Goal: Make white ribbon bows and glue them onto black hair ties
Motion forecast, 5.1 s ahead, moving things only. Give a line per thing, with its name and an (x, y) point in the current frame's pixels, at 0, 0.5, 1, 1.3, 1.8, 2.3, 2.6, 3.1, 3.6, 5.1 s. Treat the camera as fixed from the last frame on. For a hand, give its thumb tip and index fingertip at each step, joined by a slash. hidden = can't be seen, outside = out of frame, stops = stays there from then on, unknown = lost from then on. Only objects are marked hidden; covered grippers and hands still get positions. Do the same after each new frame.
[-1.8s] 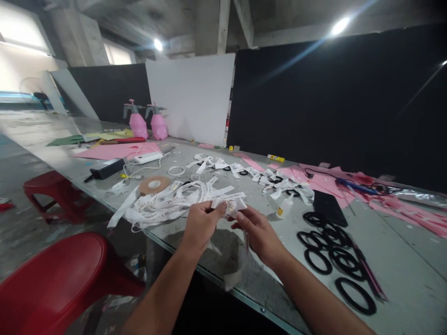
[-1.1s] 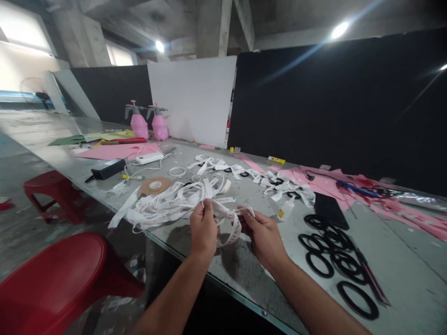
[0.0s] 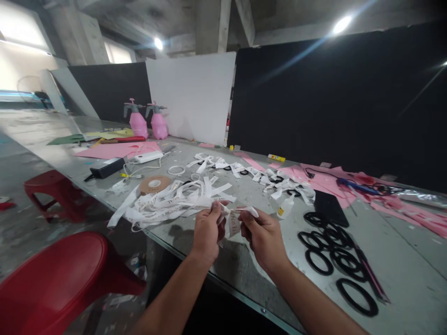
white printed ribbon bow: (233, 215) (231, 216) (236, 211) (232, 216) (229, 214) (222, 209) (225, 211) (233, 219) (233, 221) (236, 214)
left hand: (224, 198)/(228, 203) (214, 193)/(220, 199) (236, 209)/(232, 217) (226, 211)/(230, 222) (231, 210)/(229, 220) (217, 200)/(216, 210) (224, 204)/(221, 214) (223, 211)/(224, 208) (214, 208)/(212, 205) (237, 217)/(235, 206)
right hand: (243, 211)/(237, 217) (241, 212)/(237, 206) (236, 212)/(245, 195) (235, 218)/(242, 192) (230, 222)/(239, 194) (230, 232)/(233, 206) (233, 233)/(230, 211) (237, 212)/(237, 219) (238, 213)/(238, 219) (228, 225)/(229, 215)

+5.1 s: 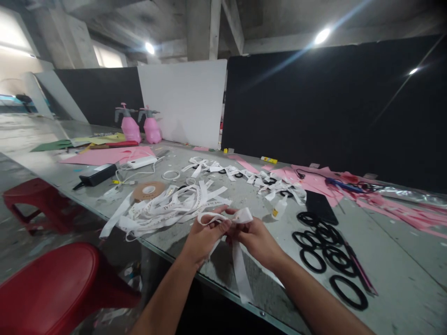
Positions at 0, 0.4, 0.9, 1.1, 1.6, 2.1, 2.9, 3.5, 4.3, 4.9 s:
white printed ribbon bow: (233, 219) (227, 224) (231, 220) (235, 223) (228, 223) (229, 219) (231, 219) (229, 225) (231, 228) (227, 222)
left hand: (234, 221)/(231, 210) (230, 220)/(226, 217) (233, 224)/(225, 212) (233, 229)/(229, 209) (222, 215)/(220, 220) (217, 210)/(216, 217) (231, 216)/(228, 222) (239, 228)/(230, 231) (238, 232)/(234, 234) (229, 219)/(231, 223)
right hand: (225, 230)/(226, 219) (224, 236)/(228, 208) (231, 217)/(227, 220) (235, 214)/(233, 230) (233, 216)/(233, 236) (237, 211)/(234, 223) (232, 216)/(230, 216) (232, 227)/(230, 221) (248, 209)/(237, 201) (226, 224)/(231, 238)

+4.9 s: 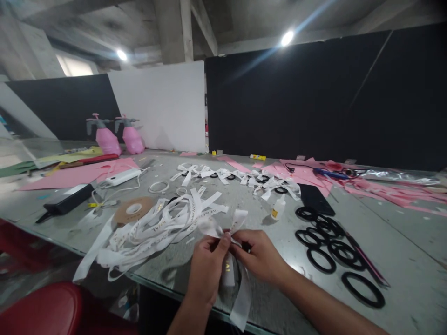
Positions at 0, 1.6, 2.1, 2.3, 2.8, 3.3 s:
white printed ribbon bow: (227, 236) (226, 240) (217, 233) stops
left hand: (229, 233)/(231, 237) (231, 235)/(229, 233) (200, 244)/(197, 232) (214, 261)/(217, 253) (219, 272)/(227, 272) (217, 278)/(225, 276)
right hand: (226, 240)/(234, 255) (263, 284)/(255, 261) unknown

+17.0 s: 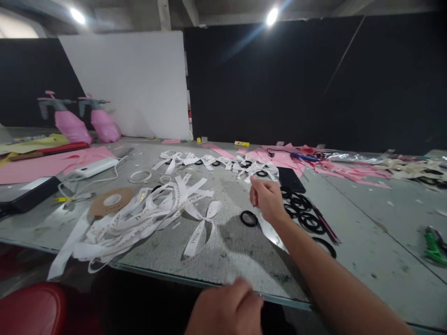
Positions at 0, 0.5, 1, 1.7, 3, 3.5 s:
white printed ribbon bow: (205, 221) (205, 221) (205, 221) (205, 221) (238, 231) (235, 228)
black hair tie: (249, 219) (253, 219) (240, 232) (239, 237) stops
small glue bottle with yellow label: (254, 194) (258, 192) (266, 194) (246, 194) (235, 187) (235, 187)
right hand: (250, 176)/(255, 198) (253, 172)/(258, 193) (263, 175)/(267, 180) (247, 187)/(254, 185) (242, 222)/(241, 207) (241, 221)/(238, 208)

